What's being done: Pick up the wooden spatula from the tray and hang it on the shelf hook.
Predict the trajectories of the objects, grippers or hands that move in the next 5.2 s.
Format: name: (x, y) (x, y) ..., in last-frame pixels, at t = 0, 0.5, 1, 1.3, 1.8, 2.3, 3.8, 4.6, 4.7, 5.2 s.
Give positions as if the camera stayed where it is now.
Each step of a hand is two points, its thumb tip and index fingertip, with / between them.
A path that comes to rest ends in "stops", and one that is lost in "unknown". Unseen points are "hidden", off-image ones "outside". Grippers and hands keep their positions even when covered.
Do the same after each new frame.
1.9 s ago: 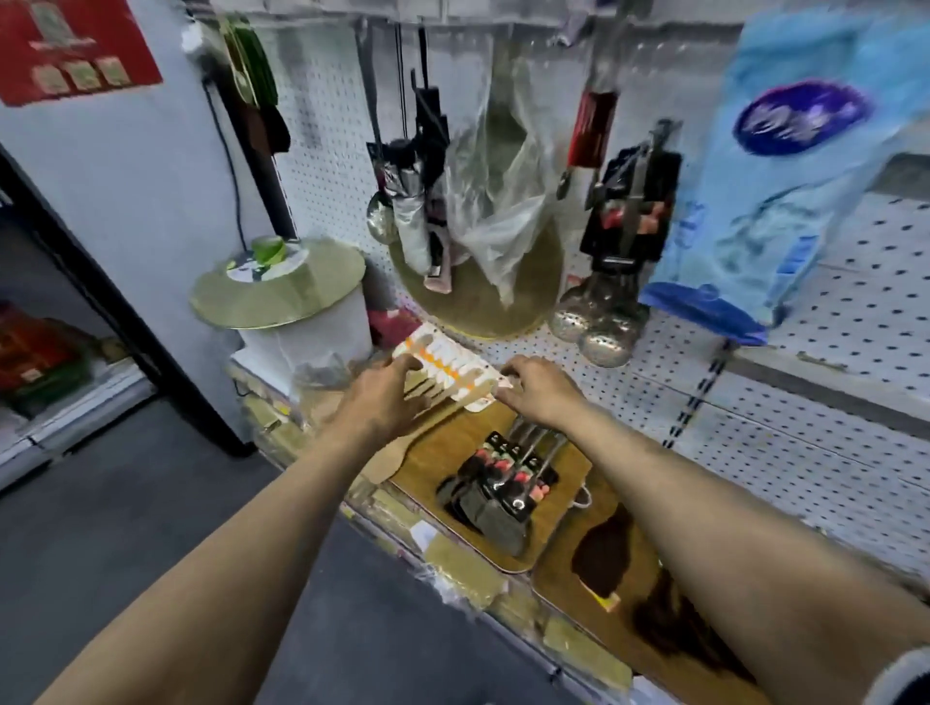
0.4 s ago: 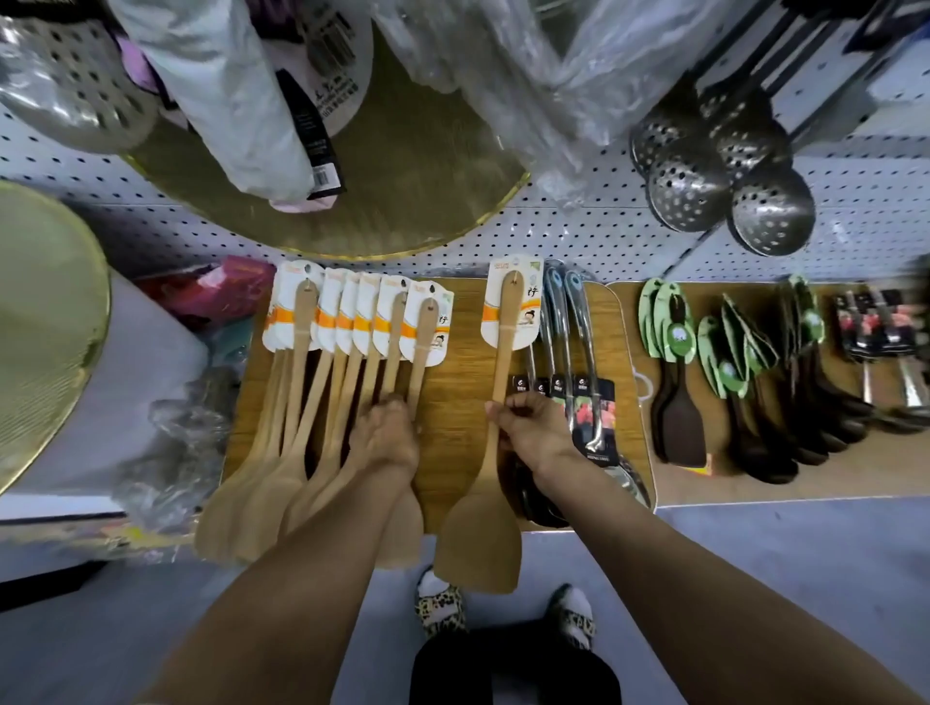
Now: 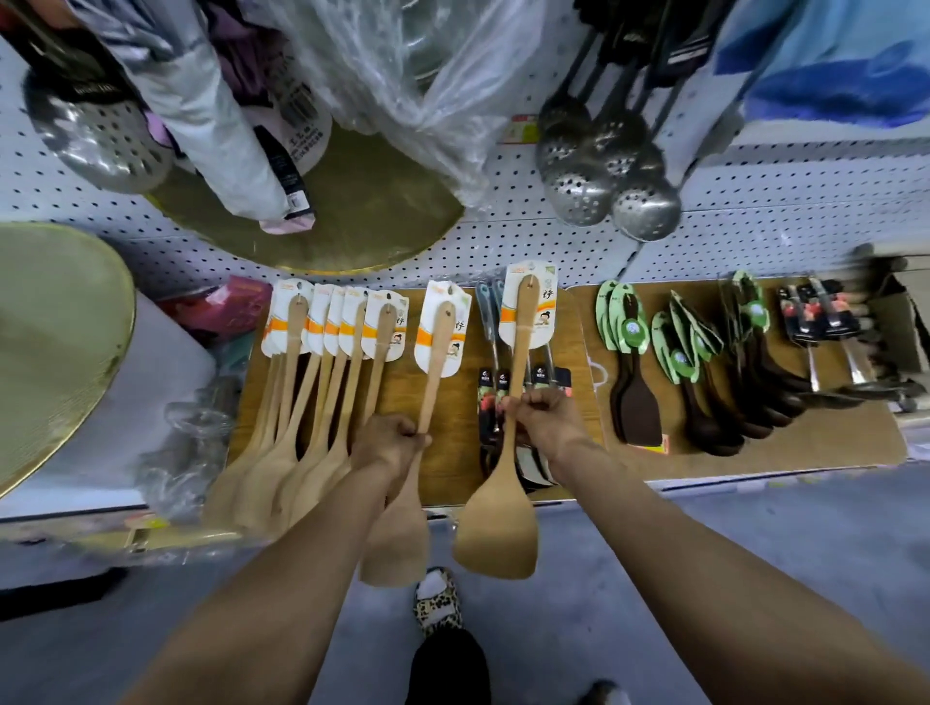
wooden spatula with card label: (511, 422) outside outside outside outside outside hidden hidden hidden hidden
wooden spatula with card label: (421, 433) (879, 554) outside outside outside outside outside outside outside outside
left hand: (435, 437)/(422, 436) (839, 536)/(829, 538) outside outside outside outside outside outside outside outside
right hand: (510, 405)/(522, 404) outside outside outside outside outside outside outside outside outside

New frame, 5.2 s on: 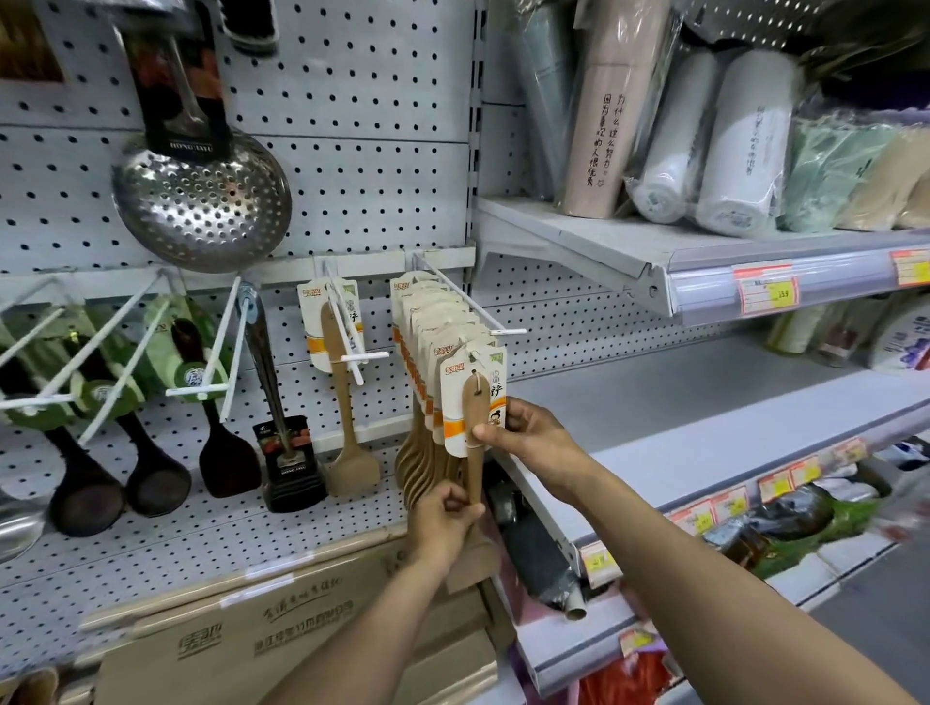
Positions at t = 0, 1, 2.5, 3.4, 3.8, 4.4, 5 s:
left hand: (479, 509)/(472, 508) outside unknown
right hand: (476, 433)/(474, 419) outside unknown

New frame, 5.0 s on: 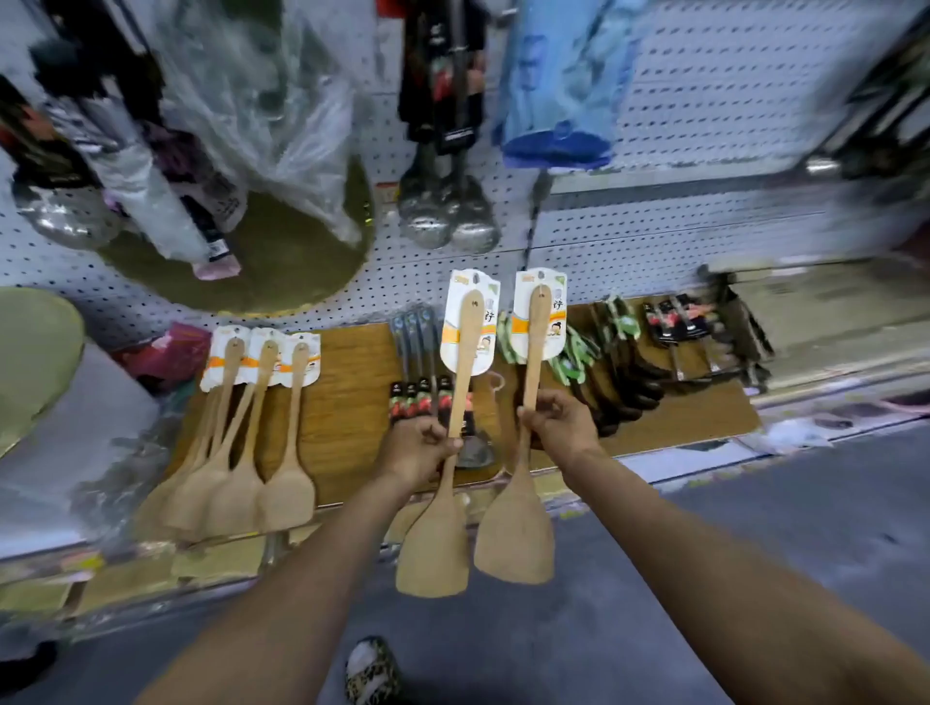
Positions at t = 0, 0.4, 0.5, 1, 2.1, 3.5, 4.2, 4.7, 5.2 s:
wooden spatula with card label: (526, 427) (912, 397) outside outside outside outside outside hidden hidden
wooden spatula with card label: (455, 433) (796, 410) (896, 377) outside outside outside outside outside outside
left hand: (467, 444)/(455, 446) (807, 429)/(798, 427) (895, 405)/(882, 402) outside outside outside outside outside outside
right hand: (531, 412)/(535, 406) (912, 372)/(912, 385) outside outside outside outside outside outside outside

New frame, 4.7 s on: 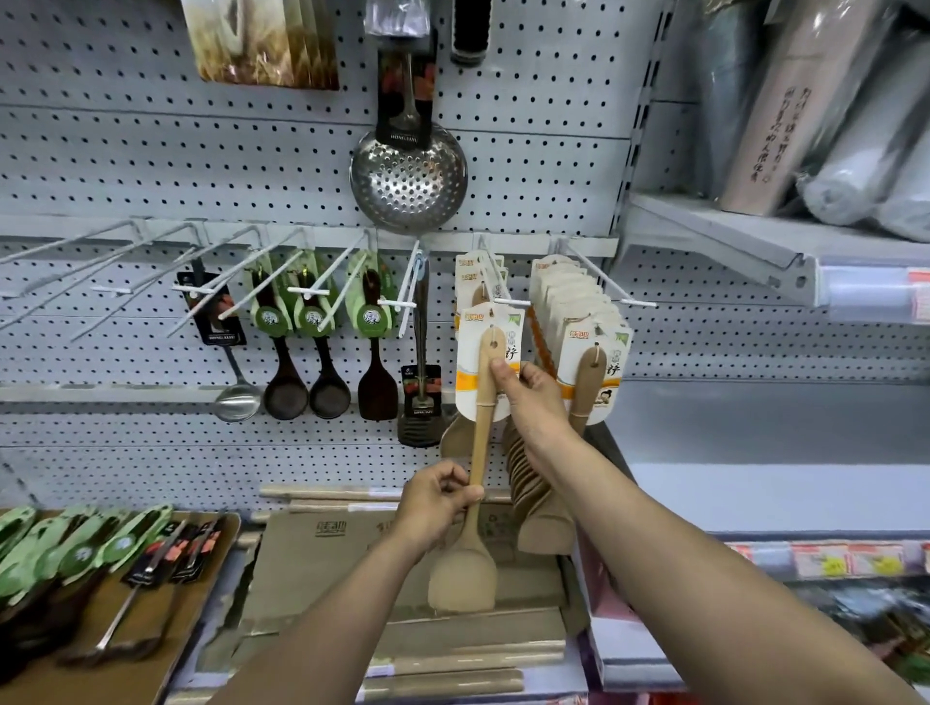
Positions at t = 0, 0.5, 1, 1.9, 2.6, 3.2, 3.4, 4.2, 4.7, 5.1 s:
wooden spatula with card label: (478, 459) (472, 397) (474, 380) (474, 369) stops
left hand: (481, 491)/(472, 490) (473, 430)/(464, 425) (476, 413)/(468, 410) (218, 492)/(207, 426) outside outside outside outside outside outside
right hand: (494, 359)/(491, 372) (485, 322)/(482, 330) (481, 310)/(482, 324) (321, 458)/(338, 390) outside outside outside outside outside outside

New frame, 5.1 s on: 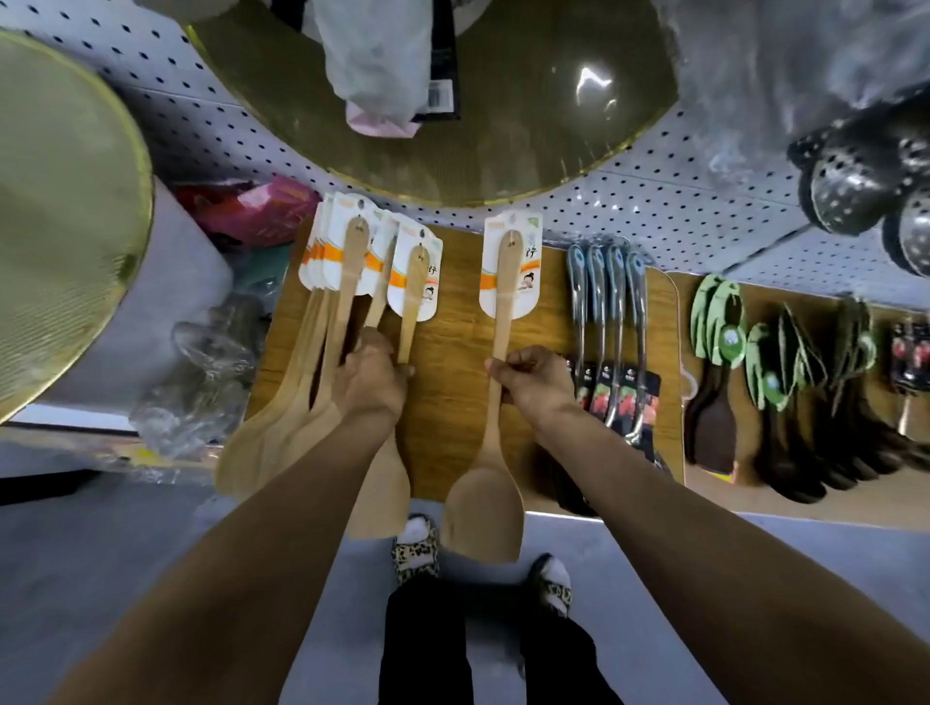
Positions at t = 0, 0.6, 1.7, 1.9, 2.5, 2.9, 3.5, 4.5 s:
wooden spatula with card label: (496, 390) (725, 512) outside outside outside outside outside outside
wooden spatula with card label: (400, 381) (603, 505) outside outside outside outside outside outside
left hand: (409, 364)/(387, 350) (636, 497)/(621, 501) outside outside outside outside outside outside
right hand: (485, 365)/(503, 367) (732, 476)/(764, 492) outside outside outside outside outside outside

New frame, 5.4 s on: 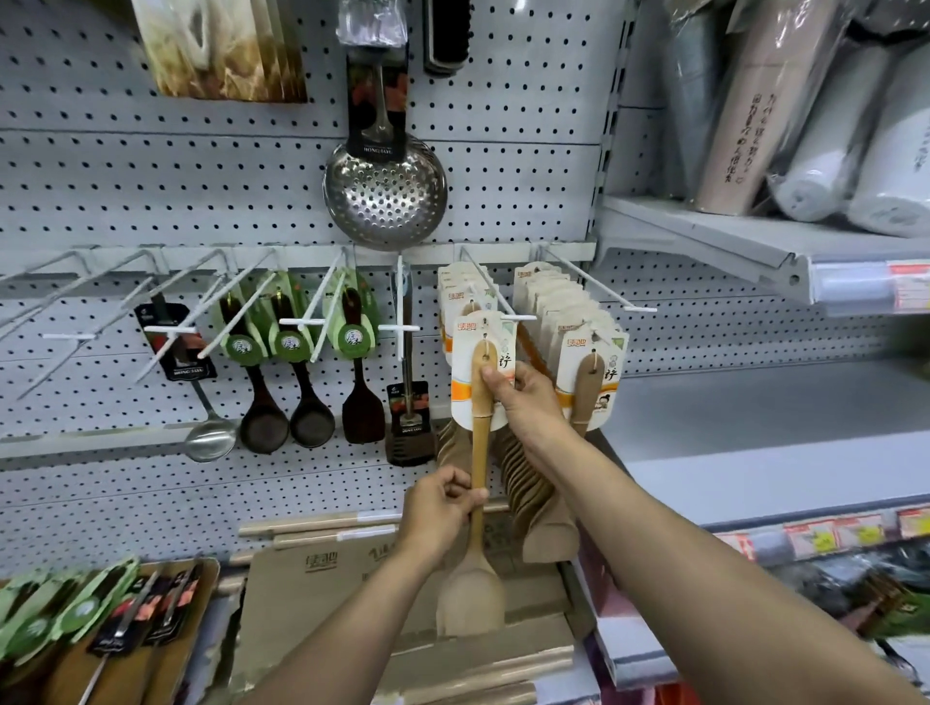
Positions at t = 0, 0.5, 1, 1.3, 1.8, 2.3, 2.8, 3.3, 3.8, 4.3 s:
wooden spatula with card label: (480, 474) (469, 411) (464, 400) (454, 426) (454, 426) hidden hidden hidden hidden hidden
left hand: (485, 489)/(475, 489) (478, 438)/(468, 439) (460, 442)/(449, 421) (358, 489)/(350, 428) outside unknown
right hand: (482, 367)/(482, 374) (478, 343)/(476, 337) (477, 375)/(498, 369) (460, 460)/(473, 413) outside unknown

